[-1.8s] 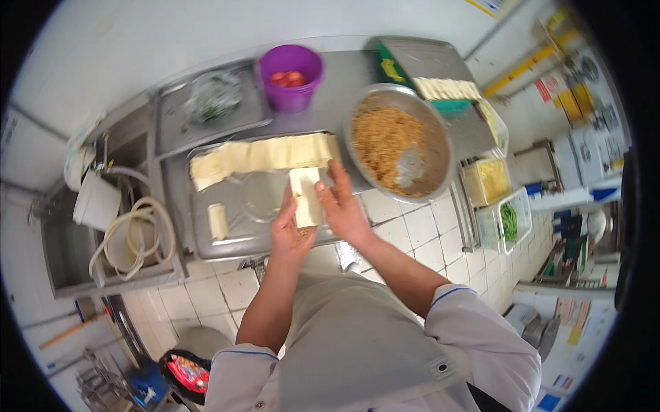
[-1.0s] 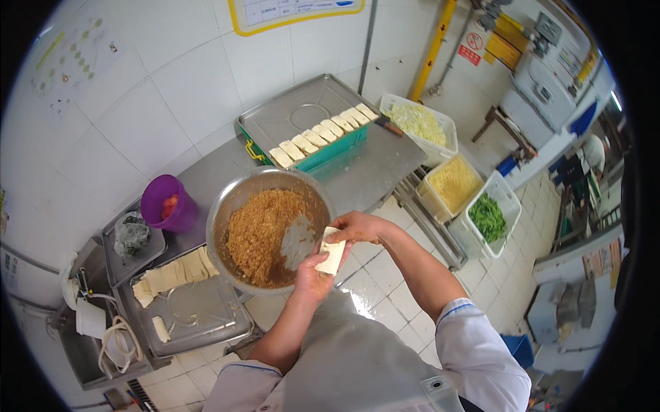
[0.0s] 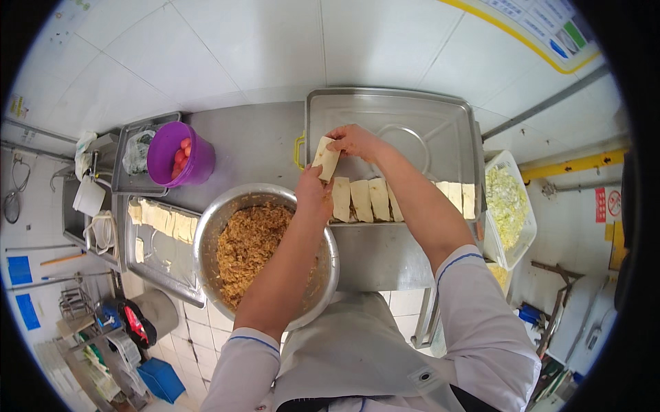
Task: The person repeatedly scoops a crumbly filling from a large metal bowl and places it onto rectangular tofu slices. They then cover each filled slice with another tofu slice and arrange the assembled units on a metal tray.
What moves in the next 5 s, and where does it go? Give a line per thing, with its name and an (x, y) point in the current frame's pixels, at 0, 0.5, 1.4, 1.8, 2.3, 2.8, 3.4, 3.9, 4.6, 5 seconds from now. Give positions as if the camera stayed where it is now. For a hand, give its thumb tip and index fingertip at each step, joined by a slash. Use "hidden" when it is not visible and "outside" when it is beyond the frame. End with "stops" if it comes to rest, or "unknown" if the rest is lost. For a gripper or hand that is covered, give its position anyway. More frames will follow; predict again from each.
rectangular tofu slice: (139, 250) (139, 250) (139, 250) (139, 250) (139, 250) (145, 248) (147, 248) (145, 249) (128, 273) (145, 280)
left hand: (317, 165)/(321, 159) (299, 170)/(306, 174) (181, 272)/(186, 264) (154, 289)/(159, 282) (154, 266)/(154, 263) (156, 259)/(152, 254) (148, 259)/(159, 258) (145, 259)/(157, 259) (126, 266)/(137, 257) (140, 266)/(152, 261)
right hand: (329, 147)/(324, 143) (317, 152)/(314, 143) (293, 179)/(297, 166) (194, 279)/(196, 266) (178, 272)/(183, 264) (153, 246)/(151, 234) (157, 245)/(159, 235) (156, 248)/(159, 240) (152, 285)/(151, 278) (292, 273)/(298, 268)

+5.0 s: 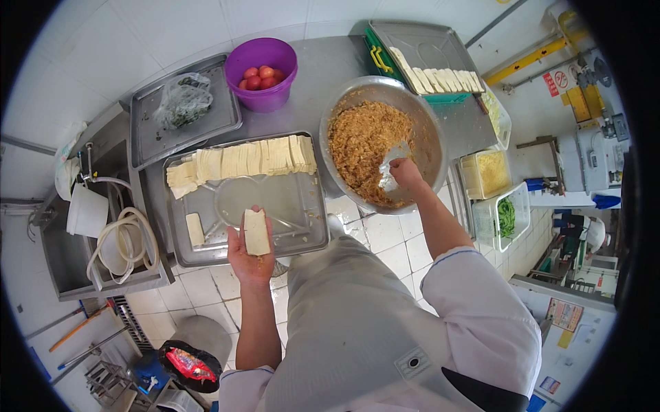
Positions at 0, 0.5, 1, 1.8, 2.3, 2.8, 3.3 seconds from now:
rectangular tofu slice: (257, 232) (332, 190) (380, 165) (390, 152) (398, 156) (381, 150) (366, 155)
portion of crumbly brown filling: hidden (369, 192) (385, 164) (389, 163) (392, 162) (369, 151) (355, 156)
left hand: (228, 228)/(247, 211) (292, 184)/(316, 168) (354, 152)/(368, 142) (370, 148)/(373, 130) (381, 147)/(382, 129) (356, 142)/(363, 126) (339, 146)/(346, 132)
right hand: (390, 169)/(390, 166) (372, 200)/(371, 196) (397, 159)/(384, 156) (385, 193)/(389, 159) (384, 186)/(398, 142) (382, 194)/(380, 191) (376, 199)/(369, 197)

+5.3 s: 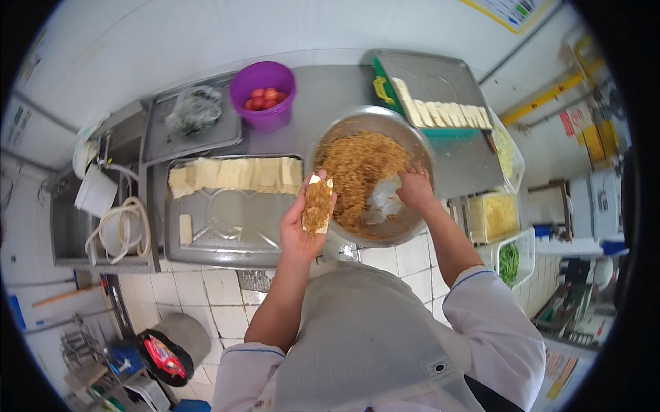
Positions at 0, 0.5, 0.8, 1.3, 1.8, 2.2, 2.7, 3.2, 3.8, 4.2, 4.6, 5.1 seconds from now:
rectangular tofu slice: (318, 204) (196, 276) (179, 288) (178, 275) (185, 251) (195, 220) hidden hidden hidden hidden hidden hidden
rectangular tofu slice: (186, 229) (186, 229) (196, 227) (192, 231) (158, 247) (177, 244) (289, 225) (441, 203) (429, 161) (405, 168) (381, 187) (362, 217)
portion of crumbly brown filling: (317, 205) (196, 278) (179, 288) (178, 276) (185, 252) (195, 224) hidden hidden hidden hidden hidden hidden
left hand: (302, 193)/(313, 172) (181, 278)/(182, 260) (167, 290)/(167, 274) (167, 277)/(168, 261) (171, 252)/(175, 237) (184, 226)/(193, 208) (273, 216)/(288, 185) (420, 203)/(426, 181) (402, 154)/(411, 137) (383, 171)/(373, 152) (357, 191)/(350, 171) (341, 222)/(331, 201)
right hand: (387, 174)/(386, 168) (213, 229)/(212, 215) (201, 224)/(204, 208) (202, 225)/(203, 217) (179, 241)/(179, 233) (198, 231)/(196, 222) (306, 200)/(313, 176) (439, 181)/(423, 180) (408, 162)/(403, 165) (397, 164)/(389, 152) (362, 170)/(359, 167) (350, 194)/(347, 189)

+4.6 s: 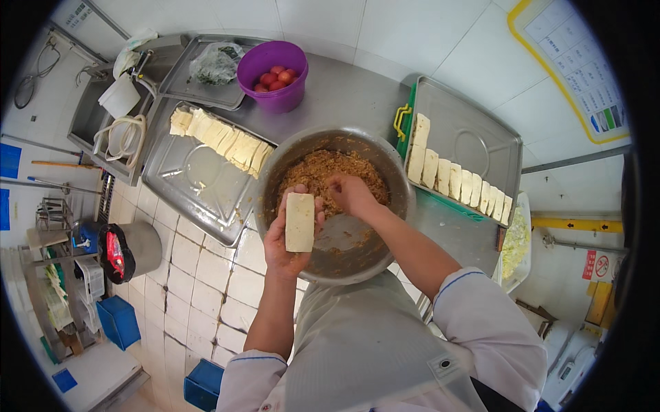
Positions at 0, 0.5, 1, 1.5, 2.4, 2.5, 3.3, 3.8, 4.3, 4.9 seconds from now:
rectangular tofu slice: (300, 221) (269, 237) (289, 241) (303, 243) (313, 243) (314, 243) (316, 223) stops
left hand: (283, 211)/(292, 187) (253, 230)/(257, 206) (275, 236)/(286, 207) (289, 233)/(302, 207) (301, 238)/(316, 201) (301, 237)/(316, 201) (295, 206)/(309, 175) (301, 202)/(317, 177) (294, 201)/(309, 175) (294, 200)/(309, 175)
right hand: (328, 192)/(329, 187) (312, 207)/(313, 201) (292, 210)/(281, 204) (315, 227)/(300, 223) (322, 215)/(310, 211) (324, 213)/(310, 208) (326, 209)/(335, 204) (331, 225)/(335, 216) (327, 222)/(333, 213) (323, 222)/(331, 212)

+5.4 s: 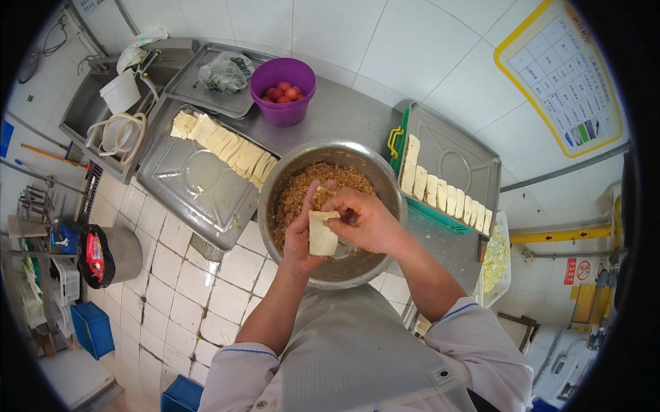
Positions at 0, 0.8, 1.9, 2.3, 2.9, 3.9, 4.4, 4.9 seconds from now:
rectangular tofu slice: (323, 232) (335, 212) (427, 157) (408, 161) (425, 157) stops
left hand: (307, 203)/(318, 181) (320, 195)/(335, 178) (417, 154)/(421, 158) (413, 156)/(406, 168) (370, 183)/(380, 187) (214, 210)/(216, 210) (170, 153)/(182, 160) (177, 154)/(188, 159)
right hand: (330, 224)/(328, 211) (341, 194)/(351, 180) (426, 151)/(422, 149) (407, 158)/(407, 151) (424, 149)/(431, 140) (237, 209)/(242, 195) (192, 154)/(201, 136) (193, 140)/(203, 117)

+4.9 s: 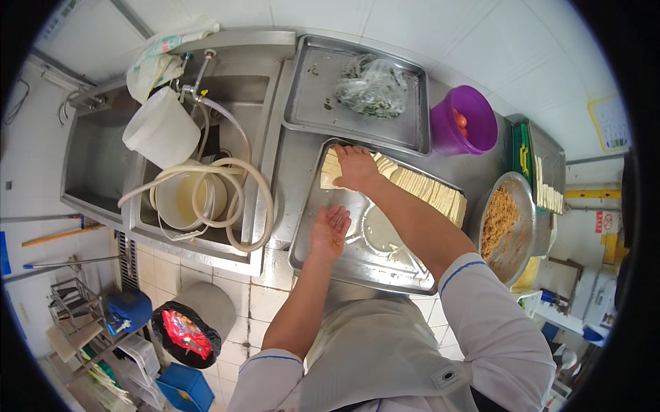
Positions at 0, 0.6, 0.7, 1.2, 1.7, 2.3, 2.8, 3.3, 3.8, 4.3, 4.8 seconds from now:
small stack of tofu slices: (331, 170) (322, 205) (323, 218) (352, 219) (355, 229) (363, 221) stops
thick bunch of tofu slices: (383, 166) (383, 166) (383, 166) (383, 166) (383, 166) (383, 166) (368, 174) (370, 173) (358, 173) (353, 169) (347, 172)
left hand: (320, 205)/(336, 207) (320, 228)/(323, 227) (321, 241)/(314, 234) (340, 233)/(344, 198) (340, 235)/(324, 213) (338, 177)/(324, 169) (349, 154)/(338, 163) (362, 163)/(351, 159) (341, 172)/(333, 158) (356, 192)/(344, 176) (358, 200)/(362, 206)
right hand: (338, 182)/(340, 147) (335, 213)/(327, 190) (335, 229)/(326, 202) (352, 237)/(366, 211) (349, 235)/(354, 224) (375, 196)/(387, 183) (370, 186)/(386, 177) (368, 185)/(387, 176) (349, 193)/(370, 175) (373, 183)/(373, 167) (368, 180)/(375, 166)

